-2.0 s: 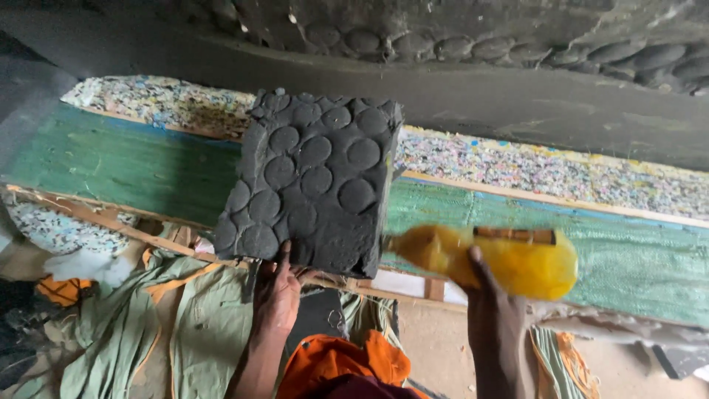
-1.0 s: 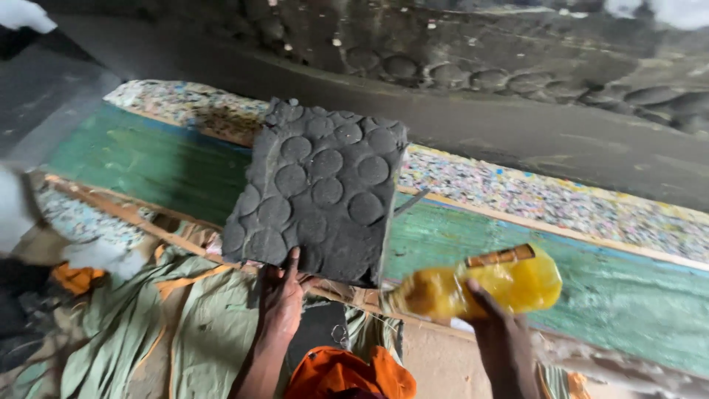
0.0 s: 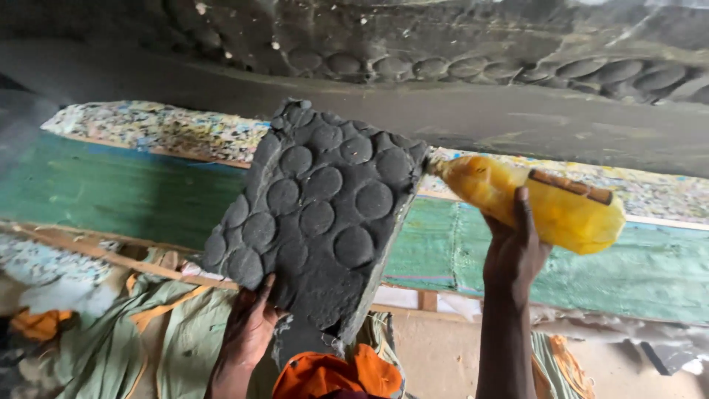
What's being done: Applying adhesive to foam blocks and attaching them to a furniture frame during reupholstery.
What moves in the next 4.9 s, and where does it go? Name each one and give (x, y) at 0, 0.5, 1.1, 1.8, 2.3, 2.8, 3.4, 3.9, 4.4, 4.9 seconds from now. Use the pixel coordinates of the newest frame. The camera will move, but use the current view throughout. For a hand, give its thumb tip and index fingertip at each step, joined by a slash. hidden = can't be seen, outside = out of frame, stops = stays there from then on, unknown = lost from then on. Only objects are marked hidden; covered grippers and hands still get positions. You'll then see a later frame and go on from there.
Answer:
dark gray foam block with circle imprints: (315, 219) (308, 221) (297, 208) (287, 204) (288, 202) (304, 208) (295, 203) (300, 197) (311, 191) (311, 192)
plastic bottle of yellow glue: (532, 203) (537, 212) (467, 257) (483, 290) (473, 287) (507, 281) (472, 294) (474, 291) (464, 316) (465, 301)
left hand: (272, 281)/(261, 288) (259, 283)/(266, 272) (269, 272)/(269, 281) (284, 320)/(297, 311) (244, 247)/(247, 243) (295, 264)/(297, 250) (296, 262)/(294, 249) (300, 258)/(298, 238) (316, 250)/(314, 232) (317, 250)/(311, 234)
right hand: (521, 195)/(540, 184) (520, 204)/(538, 188) (459, 251)/(460, 248) (480, 282)/(485, 274) (470, 278)/(475, 271) (483, 272)/(515, 258) (465, 284)/(499, 266) (451, 291)/(480, 269) (450, 312)/(469, 299) (457, 296)/(476, 279)

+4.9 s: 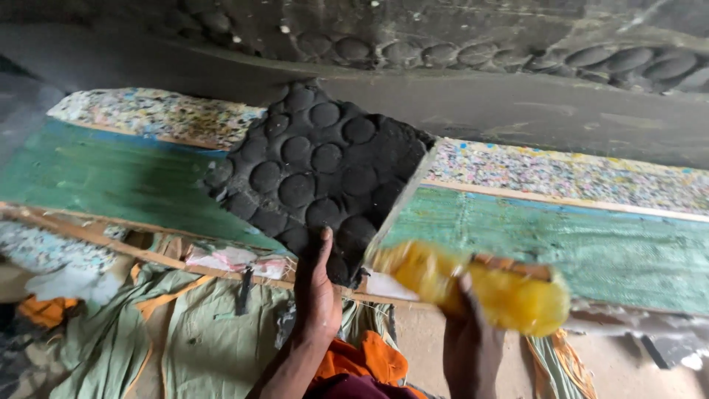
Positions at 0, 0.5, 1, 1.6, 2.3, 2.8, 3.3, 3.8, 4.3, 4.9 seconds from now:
dark gray foam block with circle imprints: (321, 180) (321, 181) (325, 183) (298, 187) (271, 194) (255, 174) (209, 181) (375, 204) (483, 223) (480, 225)
plastic bottle of yellow glue: (474, 287) (463, 291) (481, 281) (436, 273) (421, 271) (443, 272) (539, 233) (611, 352) outside outside
left hand: (328, 235)/(321, 220) (326, 236)/(321, 223) (330, 238)/(325, 223) (303, 241)/(297, 225) (279, 253)/(278, 236) (273, 248)/(265, 245) (206, 294)/(214, 271) (319, 256)/(319, 243) (437, 247)/(427, 236) (469, 197)/(456, 174)
right hand: (467, 282)/(485, 266) (458, 290)/(477, 266) (478, 280)/(490, 260) (439, 267)/(436, 260) (422, 270)/(416, 264) (464, 272)/(447, 259) (552, 231)/(537, 231) (627, 363)/(624, 344) outside outside

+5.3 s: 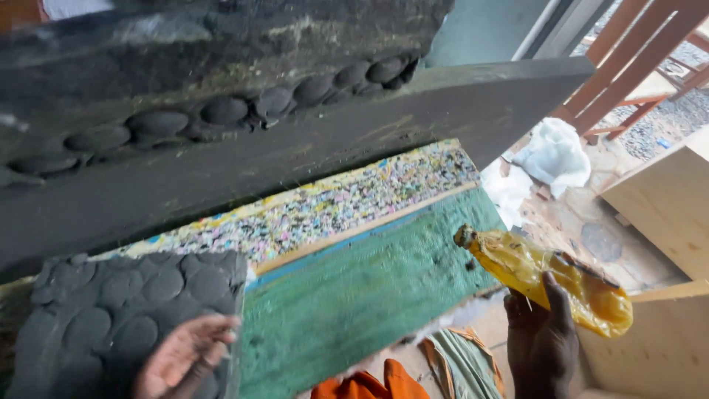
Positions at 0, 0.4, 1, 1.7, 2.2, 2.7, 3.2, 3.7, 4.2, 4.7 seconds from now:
plastic bottle of yellow glue: (545, 279) (532, 198) (566, 108) (549, 19) (539, 9) (546, 7) (548, 13) (533, 21) (515, 38) (529, 24)
left hand: (214, 347)/(220, 318) (261, 311)/(266, 292) (376, 294)/(360, 285) (403, 316)/(383, 308) (388, 303)/(395, 305) (392, 300)/(396, 306) (389, 303)/(387, 309) (387, 305)/(384, 310) (387, 305)/(388, 309) (384, 308)/(390, 311)
right hand: (548, 276)/(551, 261) (527, 195)/(525, 194) (553, 106)/(556, 96) (557, 13)/(536, 7) (542, 7)/(524, 5) (545, 5)/(527, 1) (554, 13)/(534, 4) (538, 21)/(517, 15) (518, 37)/(507, 29) (532, 22)/(518, 18)

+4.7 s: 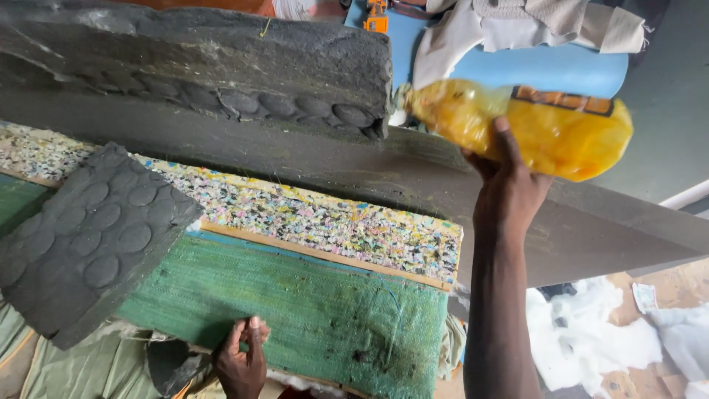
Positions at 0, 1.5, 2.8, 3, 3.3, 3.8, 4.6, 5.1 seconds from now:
plastic bottle of yellow glue: (521, 127) (531, 94) (525, 132) (502, 141) (521, 135) (574, 112) (553, 103) (564, 105)
right hand: (499, 124)/(530, 116) (511, 95)/(523, 85) (500, 134)/(522, 124) (485, 142)/(507, 130) (497, 136)/(530, 127) (544, 113)/(568, 103) (522, 110)/(547, 103) (527, 113)/(547, 103)

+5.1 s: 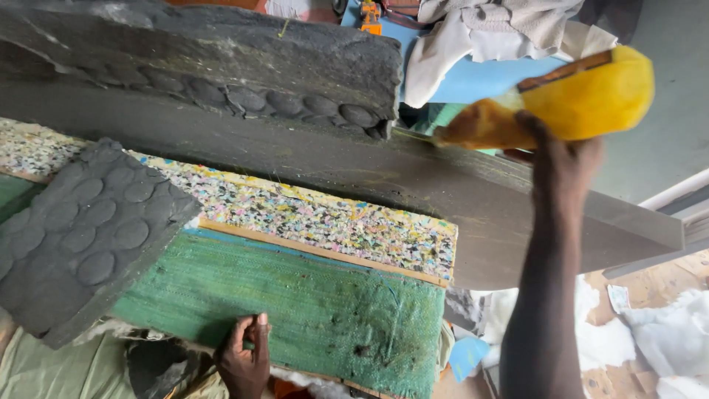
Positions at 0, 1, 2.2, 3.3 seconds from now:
plastic bottle of yellow glue: (554, 106) (708, 200) outside (558, 175)
left hand: (263, 317)/(264, 321) (262, 318)/(263, 324) (257, 317)/(250, 318) (262, 316)/(258, 320)
right hand: (521, 112)/(538, 104) (676, 187)/(700, 188) outside (537, 172)/(559, 168)

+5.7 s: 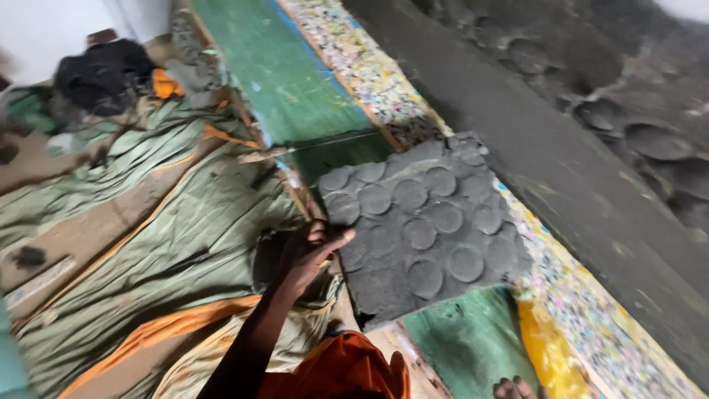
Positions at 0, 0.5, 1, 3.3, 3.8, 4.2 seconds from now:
dark gray foam block with circle imprints: (427, 227) (470, 230) (489, 238) hidden hidden hidden
left hand: (354, 234)/(340, 236) (428, 273)/(388, 231) (443, 289)/(411, 251) outside outside outside

